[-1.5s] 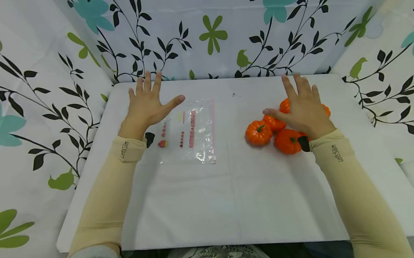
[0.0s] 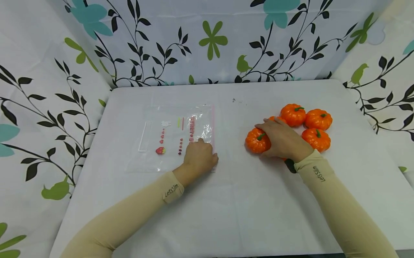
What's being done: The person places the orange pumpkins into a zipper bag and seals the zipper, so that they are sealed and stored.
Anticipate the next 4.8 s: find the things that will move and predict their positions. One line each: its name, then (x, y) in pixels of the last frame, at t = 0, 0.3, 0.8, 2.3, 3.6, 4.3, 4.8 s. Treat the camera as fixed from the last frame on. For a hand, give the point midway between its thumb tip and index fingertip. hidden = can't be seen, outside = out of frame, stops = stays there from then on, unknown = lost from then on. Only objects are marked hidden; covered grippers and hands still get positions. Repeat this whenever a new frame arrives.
small orange pumpkin: (257, 140) (253, 140) (236, 137) (194, 138) (173, 147) stops
left hand: (206, 156) (202, 154) (198, 144) (203, 142) (203, 139) (202, 137) (202, 136)
right hand: (254, 141) (248, 141) (231, 136) (202, 144) (201, 145) (218, 134) (273, 121)

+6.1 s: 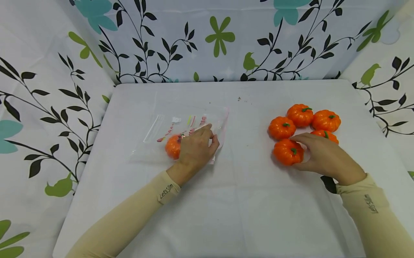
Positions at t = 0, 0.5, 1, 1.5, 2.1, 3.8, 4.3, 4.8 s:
small orange pumpkin: (289, 152) (258, 145) (229, 137) (212, 134) (199, 131) hidden (171, 123) (171, 123)
right hand: (287, 153) (257, 145) (226, 138) (213, 138) (207, 133) unknown

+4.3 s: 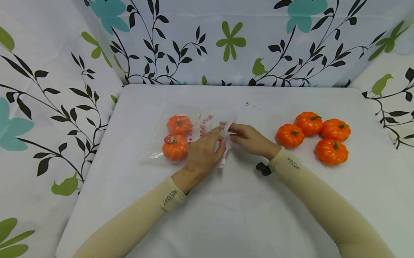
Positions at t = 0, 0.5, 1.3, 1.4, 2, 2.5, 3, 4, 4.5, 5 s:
small orange pumpkin: (290, 135) (290, 135) (290, 136) (290, 136) (287, 137) (252, 140) (228, 141) (204, 146) (192, 149) (190, 150)
right hand: (223, 132) (271, 117) (287, 134) (287, 135) (284, 138) (250, 141) (223, 144) unknown

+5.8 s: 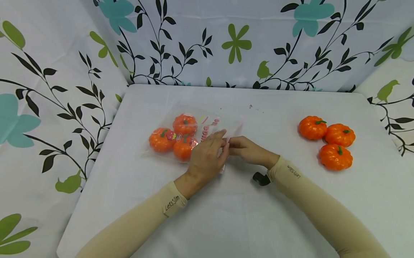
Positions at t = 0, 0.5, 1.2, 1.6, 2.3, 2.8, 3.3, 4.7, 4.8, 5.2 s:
small orange pumpkin: (336, 157) (336, 157) (336, 157) (336, 156) (313, 153) (265, 142) (235, 140) (211, 135) stops
right hand: (220, 150) (279, 142) (339, 145) (338, 155) (312, 152) (263, 140) (232, 139) unknown

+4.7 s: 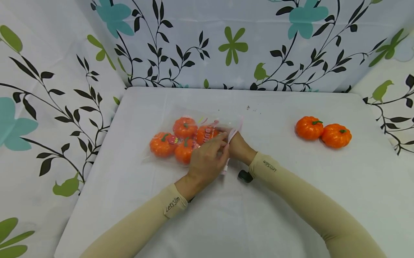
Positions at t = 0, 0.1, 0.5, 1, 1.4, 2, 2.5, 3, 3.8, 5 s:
small orange pumpkin: (209, 136) (207, 135) (206, 135) (202, 131) (192, 128) stops
small orange pumpkin: (309, 128) (309, 128) (309, 128) (309, 128) (309, 128) (309, 128) (309, 128) (309, 128) (310, 128) (238, 139)

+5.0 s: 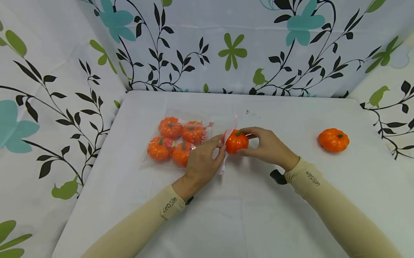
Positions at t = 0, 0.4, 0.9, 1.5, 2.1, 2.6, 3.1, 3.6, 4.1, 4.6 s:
small orange pumpkin: (237, 142) (223, 138) (215, 135) stops
small orange pumpkin: (333, 140) (333, 140) (333, 140) (333, 140) (333, 140) (333, 140) (333, 140) (333, 140) (336, 139) (309, 135)
right hand: (234, 142) (222, 140) (217, 138) (226, 139) (223, 141) (233, 139) (300, 127) (334, 134) (335, 139) (307, 135)

